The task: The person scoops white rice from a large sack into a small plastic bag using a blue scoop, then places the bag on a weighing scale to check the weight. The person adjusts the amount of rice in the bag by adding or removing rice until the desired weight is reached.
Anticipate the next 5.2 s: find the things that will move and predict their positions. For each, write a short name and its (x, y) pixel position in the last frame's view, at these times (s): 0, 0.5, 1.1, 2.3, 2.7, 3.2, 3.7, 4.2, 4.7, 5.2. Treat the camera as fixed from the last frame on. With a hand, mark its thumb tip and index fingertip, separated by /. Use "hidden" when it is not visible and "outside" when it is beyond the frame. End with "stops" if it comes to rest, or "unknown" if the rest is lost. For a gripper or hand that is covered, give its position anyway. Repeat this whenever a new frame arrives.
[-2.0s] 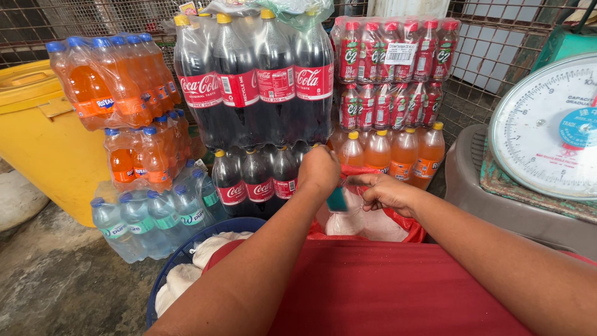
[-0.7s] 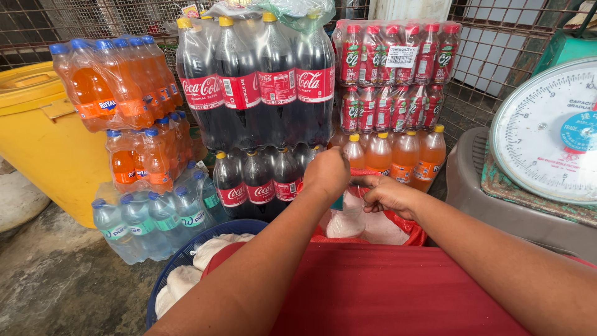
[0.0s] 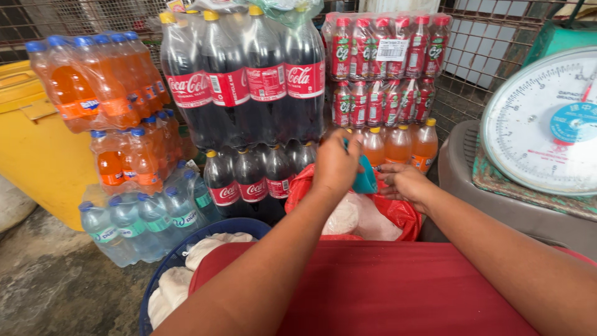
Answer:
blue plastic scoop: (365, 176) (378, 203) (389, 226) (364, 186) (330, 162) (329, 186) (333, 194) stops
left hand: (361, 134)/(356, 142) (390, 211)/(385, 209) (381, 212)/(385, 220) (323, 165)/(331, 165) (285, 143)/(292, 144) (295, 156)/(302, 157) (313, 156)/(316, 158) (327, 156)/(323, 155) (323, 159)/(324, 157) (319, 157)/(322, 158)
right hand: (386, 180)/(380, 167) (395, 210)/(389, 193) (404, 206)/(403, 189) (398, 188)/(395, 177) (355, 191)/(364, 183) (355, 202)/(348, 178) (365, 194)/(354, 185) (362, 194)/(343, 172) stops

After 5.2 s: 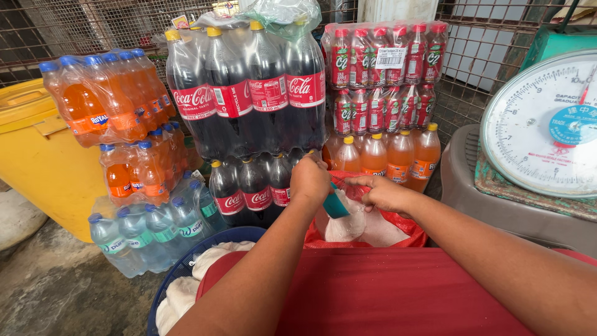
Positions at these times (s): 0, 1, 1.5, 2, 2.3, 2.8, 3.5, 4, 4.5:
blue plastic scoop: (335, 204) (310, 199) (298, 199) (296, 198) (294, 199) (296, 200) stops
small clear plastic bag of rice: (345, 223) (341, 221) (335, 223) (333, 225) (327, 228) (338, 224) (329, 228) (321, 230) (324, 230)
left hand: (320, 166)/(323, 167) (264, 183)/(275, 182) (254, 186)/(264, 184) (251, 186)/(260, 184) (249, 187)/(259, 183) (252, 187)/(262, 184) stops
right hand: (364, 203)/(346, 181) (355, 207)/(348, 203) (343, 221)/(340, 218) (333, 227)/(327, 220) (329, 232)/(325, 227) (338, 215)/(336, 212) (332, 229)/(327, 227) (325, 236)/(322, 232) (329, 229)/(323, 233)

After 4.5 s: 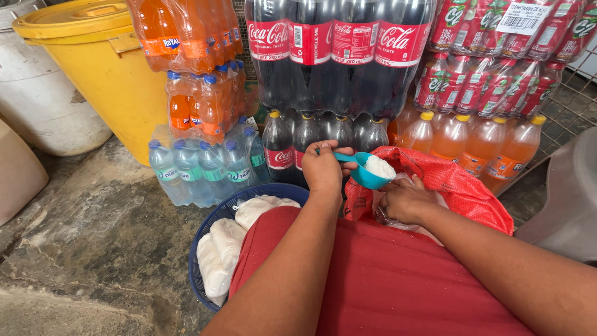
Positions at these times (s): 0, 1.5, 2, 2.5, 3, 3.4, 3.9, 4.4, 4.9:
blue plastic scoop: (370, 170) (370, 171) (376, 170) (369, 171) (369, 172) (374, 173) (392, 169) stops
small clear plastic bag of rice: (385, 211) (399, 209) (403, 209) (389, 215) (392, 216) (403, 209) stops
left hand: (323, 145)/(334, 142) (323, 147)/(335, 145) (328, 144)/(340, 142) (323, 145)/(335, 145) (323, 146)/(335, 145) (327, 146)/(339, 145) (337, 145)/(350, 145) stops
right hand: (391, 211)/(381, 213) (403, 210)/(389, 209) (403, 203)/(402, 198) (398, 220)/(384, 221) (390, 225)/(381, 218) (408, 186)/(402, 184) (411, 162)/(408, 156) (415, 158)/(411, 154) (415, 164)/(408, 154)

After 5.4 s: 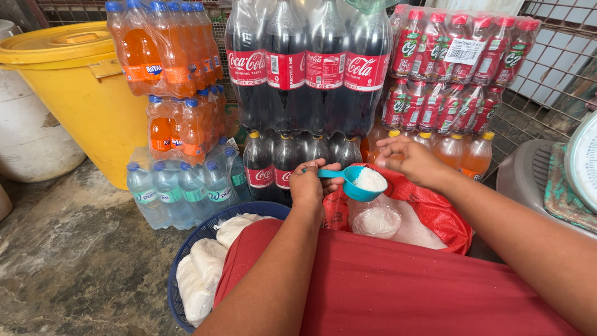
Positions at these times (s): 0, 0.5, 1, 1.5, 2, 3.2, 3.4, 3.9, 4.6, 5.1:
blue plastic scoop: (360, 182) (364, 183) (430, 157) (420, 158) (353, 181) (379, 201) (379, 201) (382, 201) (379, 199) (358, 188)
left hand: (310, 162)/(323, 160) (316, 161)/(329, 162) (380, 133)/(389, 134) (373, 134)/(381, 135) (312, 153)/(321, 156) (382, 151)/(378, 153) (384, 150)/(379, 151) (389, 150)/(383, 151) (391, 148)/(385, 150) (339, 156)/(345, 161)
right hand: (380, 164)/(380, 163) (446, 155)/(457, 157) (479, 155)/(484, 153) (454, 160)/(449, 154) (376, 195)/(377, 192) (405, 210)/(387, 179) (406, 210)/(388, 179) (405, 208)/(388, 177) (407, 209)/(389, 180) (395, 220)/(383, 219)

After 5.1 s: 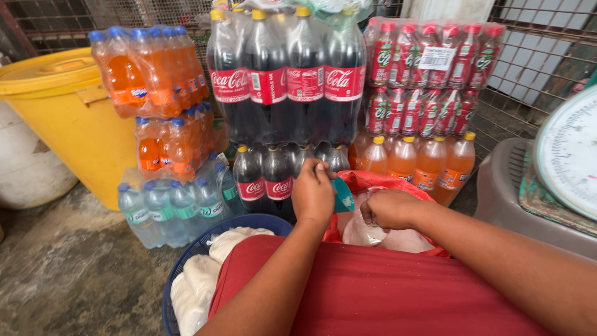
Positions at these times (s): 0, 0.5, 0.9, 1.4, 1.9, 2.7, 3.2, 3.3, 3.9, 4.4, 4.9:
blue plastic scoop: (341, 194) (328, 200) (327, 200) (338, 190) (365, 183) (403, 164) (375, 166) (366, 166) (349, 201) hidden hidden
small clear plastic bag of rice: (363, 226) (358, 227) (360, 227) (368, 223) (372, 223) (376, 221) (376, 221) (376, 221) (370, 222) (371, 224) (360, 225)
left hand: (321, 165)/(327, 169) (302, 171)/(310, 175) (301, 172)/(309, 175) (303, 165)/(313, 166) (335, 152)/(345, 155) (373, 132)/(381, 134) (342, 139)/(349, 141) (335, 141)/(341, 143) (345, 188)/(351, 188) (360, 200)/(354, 199) (353, 197)/(350, 199)
right hand: (381, 223)/(370, 223) (381, 240)/(366, 240) (377, 229)/(375, 232) (381, 196)/(376, 198) (403, 182)/(392, 179) (472, 145)/(460, 146) (436, 165)/(429, 156) (418, 168)/(412, 161) (384, 210)/(377, 206) (394, 211)/(382, 202) (372, 201)/(356, 193)

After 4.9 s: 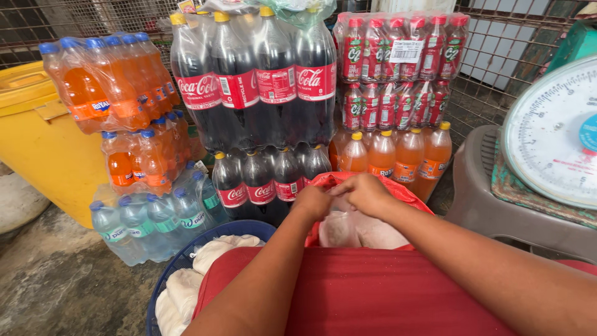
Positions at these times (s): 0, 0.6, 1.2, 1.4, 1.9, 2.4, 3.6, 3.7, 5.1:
small clear plastic bag of rice: (339, 227) (344, 223) (363, 211) (363, 190) (397, 131) (452, 39) outside outside outside
left hand: (332, 198)/(329, 200) (325, 219)/(322, 218) (349, 164)/(350, 174) (350, 143)/(357, 148) (368, 54)/(376, 60) outside outside outside outside
right hand: (351, 200)/(335, 193) (349, 202)/(374, 211) (380, 168)/(379, 179) (398, 142)/(397, 154) (442, 45)/(440, 58) outside outside outside outside

